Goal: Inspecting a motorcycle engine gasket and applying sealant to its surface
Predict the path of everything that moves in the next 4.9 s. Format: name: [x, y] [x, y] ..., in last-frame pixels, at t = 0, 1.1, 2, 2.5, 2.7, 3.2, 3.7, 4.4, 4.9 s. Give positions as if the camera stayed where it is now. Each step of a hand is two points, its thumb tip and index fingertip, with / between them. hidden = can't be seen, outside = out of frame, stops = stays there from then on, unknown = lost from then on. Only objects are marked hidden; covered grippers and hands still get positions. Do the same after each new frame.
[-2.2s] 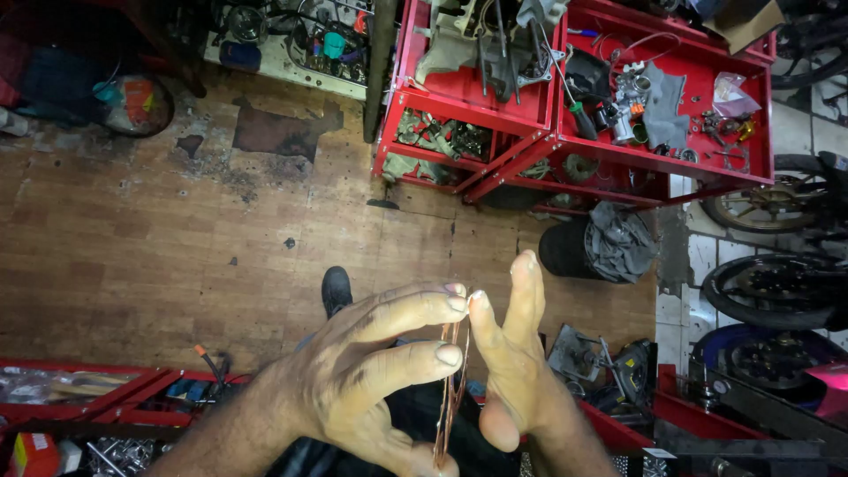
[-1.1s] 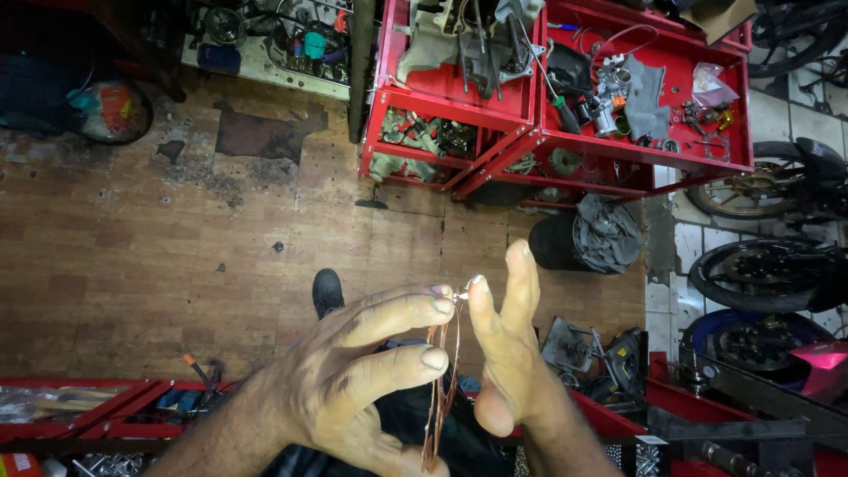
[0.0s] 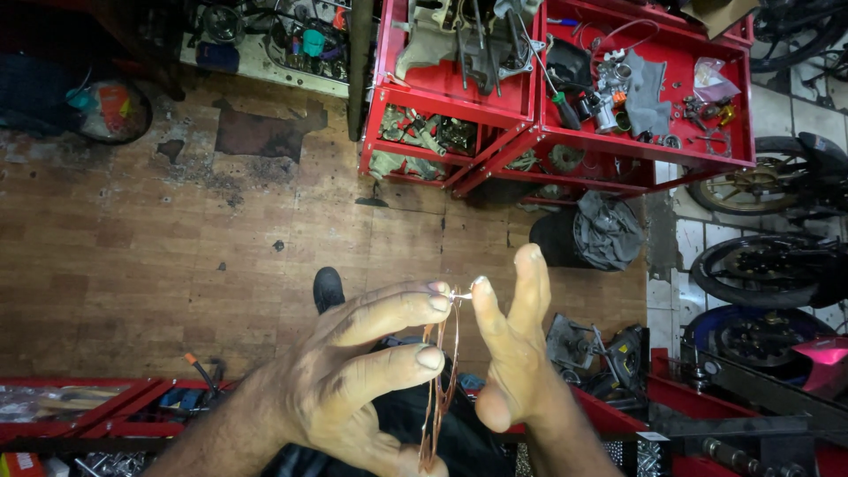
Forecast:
left hand: [442, 474]/[430, 358] [439, 469]/[427, 356] [437, 473]/[423, 357] [438, 474]/[423, 359] [440, 474]/[425, 358] [436, 473]/[422, 356] [434, 471]/[417, 352] [432, 470]/[412, 350] [426, 472]/[407, 344]
right hand: [500, 429]/[485, 284] [491, 409]/[479, 277] [499, 416]/[484, 284] [495, 430]/[476, 298] [496, 433]/[473, 296] [499, 436]/[481, 297] [491, 443]/[471, 311] [499, 469]/[474, 328] [500, 474]/[475, 333]

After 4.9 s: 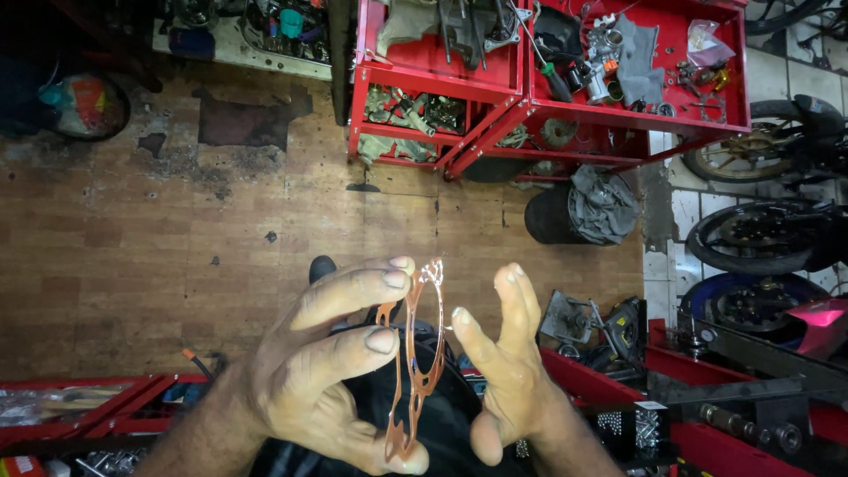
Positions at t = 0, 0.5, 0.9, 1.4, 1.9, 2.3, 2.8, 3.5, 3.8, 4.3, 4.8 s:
copper engine gasket: [412, 356] [407, 353] [404, 352] [405, 357] [403, 364] [392, 350] [380, 329] [378, 322] stops
left hand: [414, 465]/[384, 337] [416, 458]/[374, 330] [408, 462]/[364, 325] [410, 468]/[364, 339] outside/[362, 347] [400, 460]/[349, 325] [391, 439]/[318, 294] [396, 429]/[323, 289] [399, 427]/[331, 286] [400, 425]/[325, 284] [400, 430]/[321, 288]
right hand: [492, 460]/[463, 319] [488, 467]/[458, 325] [492, 458]/[465, 315] [485, 442]/[462, 303] [479, 425]/[454, 284] [492, 431]/[465, 283] [477, 472]/[447, 319] outside/[440, 323] outside/[436, 324] outside/[441, 329] [482, 463]/[450, 313]

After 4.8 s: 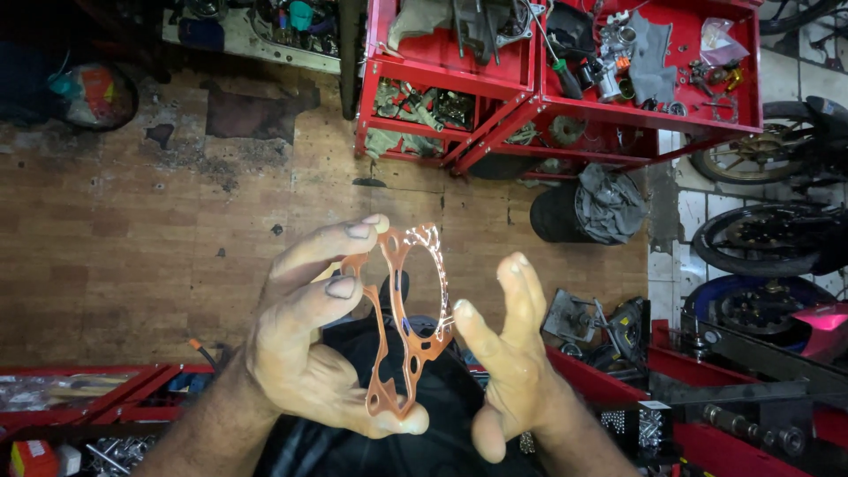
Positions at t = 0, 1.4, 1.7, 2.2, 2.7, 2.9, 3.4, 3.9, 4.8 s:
copper engine gasket: [399, 318] [393, 314] [404, 320] [412, 324] [414, 328] [410, 326] [405, 322] [413, 332] [404, 350]
left hand: [418, 426]/[345, 284] [416, 420]/[343, 283] [422, 425]/[353, 286] [425, 431]/[367, 288] [428, 429]/[369, 289] [428, 426]/[364, 290] [426, 423]/[357, 288] [422, 436]/[367, 289] [399, 458]/[361, 292]
right hand: [496, 460]/[465, 311] outside/[453, 332] outside/[446, 335] outside/[441, 344] outside/[453, 348] outside/[455, 348] outside/[466, 346] outside/[467, 341] [480, 468]/[422, 296]

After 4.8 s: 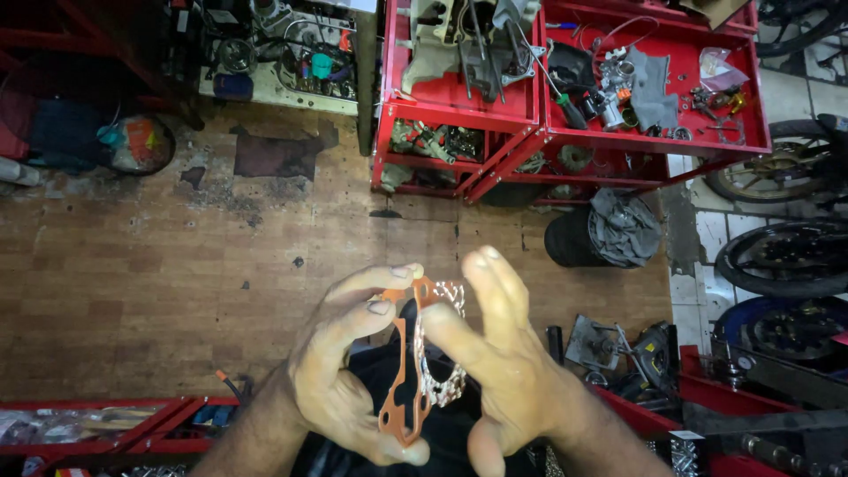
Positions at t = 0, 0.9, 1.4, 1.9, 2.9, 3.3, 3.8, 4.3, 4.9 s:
copper engine gasket: [420, 360] [326, 252] [187, 121] [198, 130] [429, 126] [389, 137] [93, 172] outside outside
left hand: [417, 463]/[381, 308] [305, 333]/[302, 201] [133, 172]/[186, 71] [107, 153]/[189, 61] [472, 190]/[374, 117] [438, 180]/[344, 114] [158, 201]/[65, 151] outside outside
right hand: [494, 476]/[436, 314] [423, 340]/[384, 238] [346, 217]/[326, 154] [318, 202]/[309, 56] [472, 174]/[454, 49] [426, 192]/[402, 52] [153, 61]/[180, 151] [42, 110]/outside outside

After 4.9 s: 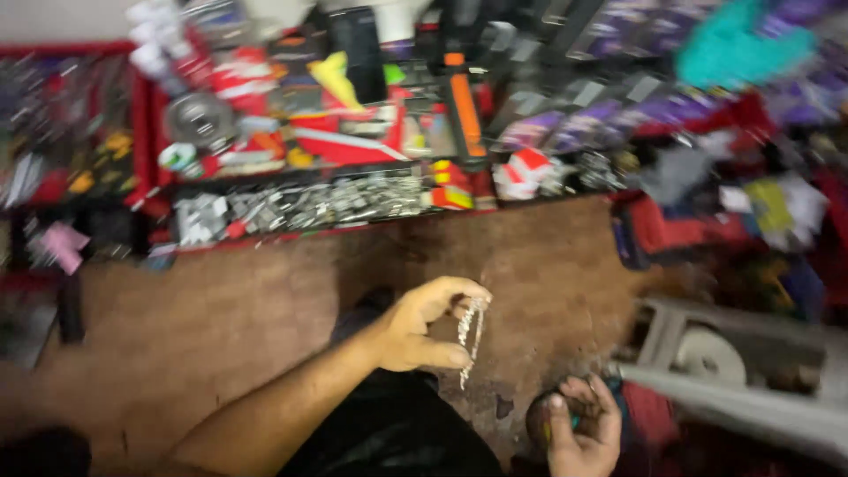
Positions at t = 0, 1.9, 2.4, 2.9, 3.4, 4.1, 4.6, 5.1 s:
copper engine gasket: [472, 338] hidden outside [474, 428] [470, 392] [500, 299] [499, 295] [448, 460]
left hand: [465, 361]/[481, 296] outside outside [515, 443]/[496, 449] [568, 431]/[558, 441] [496, 285]/[516, 312] [493, 281]/[504, 310] outside
right hand: [556, 399]/[593, 380] outside outside outside outside outside outside outside

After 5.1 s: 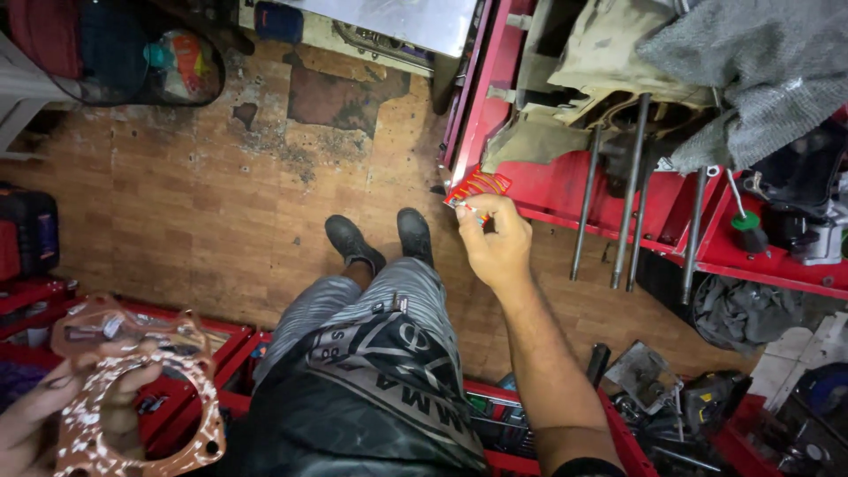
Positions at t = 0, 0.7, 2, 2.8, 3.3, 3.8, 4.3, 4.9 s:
copper engine gasket: [136, 391] outside outside outside outside outside outside outside
left hand: outside/[42, 334] outside outside outside outside outside outside outside
right hand: [462, 210]/[468, 204] outside/[329, 431] outside outside outside outside outside outside

